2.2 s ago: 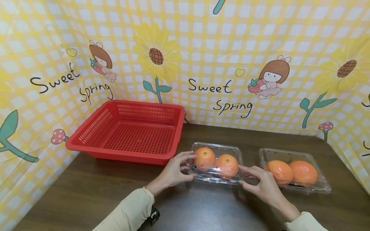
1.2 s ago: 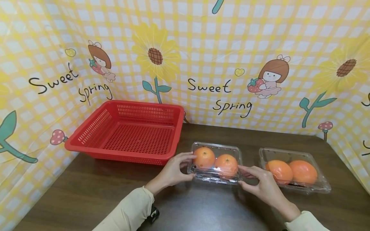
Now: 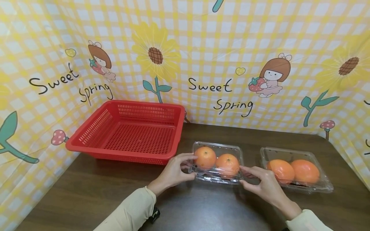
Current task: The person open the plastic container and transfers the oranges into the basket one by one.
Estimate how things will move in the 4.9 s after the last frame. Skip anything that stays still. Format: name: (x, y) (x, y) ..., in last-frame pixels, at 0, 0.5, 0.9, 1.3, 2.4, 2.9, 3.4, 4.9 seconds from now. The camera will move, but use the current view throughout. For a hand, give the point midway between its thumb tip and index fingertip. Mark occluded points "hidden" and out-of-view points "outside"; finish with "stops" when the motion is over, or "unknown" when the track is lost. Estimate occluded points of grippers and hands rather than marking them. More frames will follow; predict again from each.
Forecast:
left hand: (190, 165) (190, 165) (190, 165) (190, 165) (192, 164) (192, 164) (191, 164) (187, 173)

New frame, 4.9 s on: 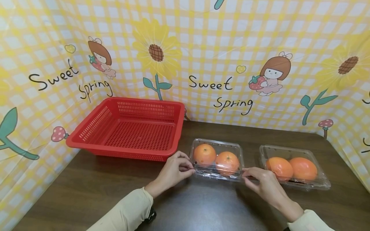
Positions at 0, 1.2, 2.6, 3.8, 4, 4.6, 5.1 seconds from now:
clear plastic clamshell container: (217, 159) (217, 159) (218, 158) (219, 158) (220, 157) (221, 154) (220, 150)
left hand: (187, 170) (187, 167) (187, 165) (188, 156) (188, 153) (189, 137) (191, 124)
right hand: (235, 176) (236, 177) (237, 176) (242, 165) (242, 161) (244, 144) (244, 130)

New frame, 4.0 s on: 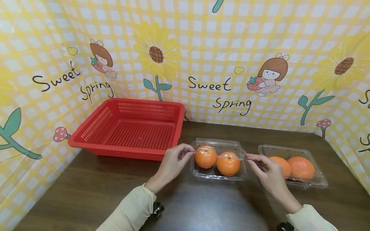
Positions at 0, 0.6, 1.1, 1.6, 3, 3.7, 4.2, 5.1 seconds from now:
clear plastic clamshell container: (219, 156) (219, 153) (219, 149) (219, 146) stops
left hand: (187, 152) (189, 137) (190, 123) (192, 117) (191, 110) (193, 114) (192, 115) (192, 122)
right hand: (241, 160) (242, 143) (242, 130) (241, 123) (235, 118) (233, 119) (235, 123) (233, 127)

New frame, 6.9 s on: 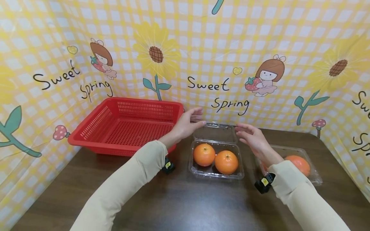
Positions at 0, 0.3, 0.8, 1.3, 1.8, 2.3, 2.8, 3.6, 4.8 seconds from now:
left hand: (198, 115) (197, 120) (199, 130) (196, 139) (196, 145) (197, 148) (198, 149) (199, 148) (203, 145)
right hand: (231, 128) (232, 132) (232, 140) (230, 148) (229, 155) (228, 160) stops

